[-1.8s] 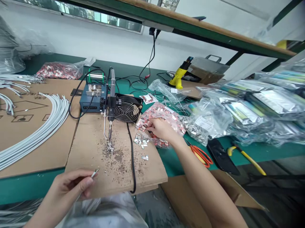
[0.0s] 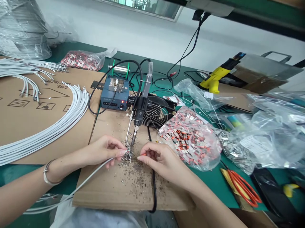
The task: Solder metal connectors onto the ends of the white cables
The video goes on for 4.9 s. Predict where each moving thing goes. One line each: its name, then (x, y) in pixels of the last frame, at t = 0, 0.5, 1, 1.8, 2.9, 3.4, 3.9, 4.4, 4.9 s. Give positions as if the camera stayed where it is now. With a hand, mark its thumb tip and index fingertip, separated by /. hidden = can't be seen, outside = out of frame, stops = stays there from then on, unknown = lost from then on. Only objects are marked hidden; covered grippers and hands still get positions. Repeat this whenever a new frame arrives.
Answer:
small metal and orange connector: (139, 159) (132, 153) (133, 148) (134, 148) (131, 153) (133, 150) (131, 152) (134, 153) (134, 148)
right hand: (138, 157)/(140, 160) (132, 154)/(132, 151) (133, 149)/(133, 147) (134, 149)/(133, 147) (130, 154)/(131, 156) (132, 152)/(132, 150) (132, 154)/(131, 155) (135, 153)/(134, 156) (133, 149)/(132, 147)

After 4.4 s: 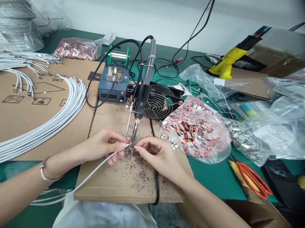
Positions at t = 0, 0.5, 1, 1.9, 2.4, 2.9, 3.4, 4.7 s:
right hand: (136, 148)/(135, 150) (133, 144)/(133, 141) (133, 144)/(133, 141) (134, 144)/(134, 140) (134, 143)/(132, 142) (136, 144)/(133, 142) stops

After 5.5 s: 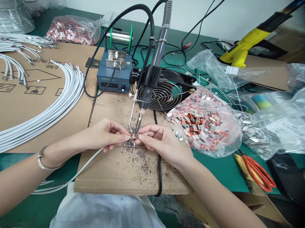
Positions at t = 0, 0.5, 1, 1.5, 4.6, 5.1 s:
small metal and orange connector: (136, 136) (136, 137) (134, 145) (138, 141) hidden hidden
yellow sponge: (241, 165) (241, 165) (241, 165) (241, 165) (243, 162) (254, 156)
left hand: (132, 139)/(131, 142) (131, 143)/(130, 141) (131, 145)/(131, 148) (133, 141)/(130, 144) unknown
right hand: (138, 136)/(136, 134) (136, 137)/(136, 136) (136, 144)/(130, 144) (136, 143)/(132, 144) (255, 161)/(258, 171) (265, 159)/(274, 163)

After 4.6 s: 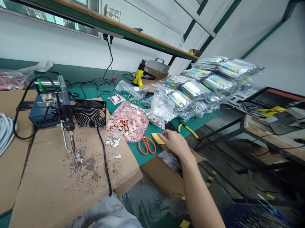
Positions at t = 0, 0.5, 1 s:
yellow sponge: (158, 138) (154, 132) (76, 155)
right hand: (155, 135)/(160, 139) (153, 132)/(158, 132) (84, 156)/(83, 154)

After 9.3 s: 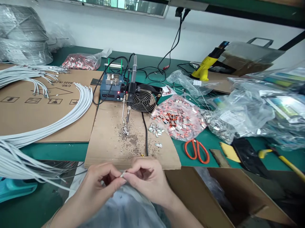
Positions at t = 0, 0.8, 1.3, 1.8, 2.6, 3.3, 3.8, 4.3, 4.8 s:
white cable: (121, 177) (123, 172) (114, 167) (105, 157) (95, 146) (97, 145) (97, 144) stops
small metal and orange connector: hidden hidden hidden (164, 120) (131, 129) (129, 128) (129, 127) stops
left hand: (126, 177)/(118, 187) (128, 174)/(120, 182) (118, 164)/(117, 170) unknown
right hand: (123, 175)/(128, 181) (124, 169)/(128, 173) (143, 153)/(140, 146) (167, 121)/(167, 121) (130, 129)/(132, 130) (130, 126)/(129, 127) stops

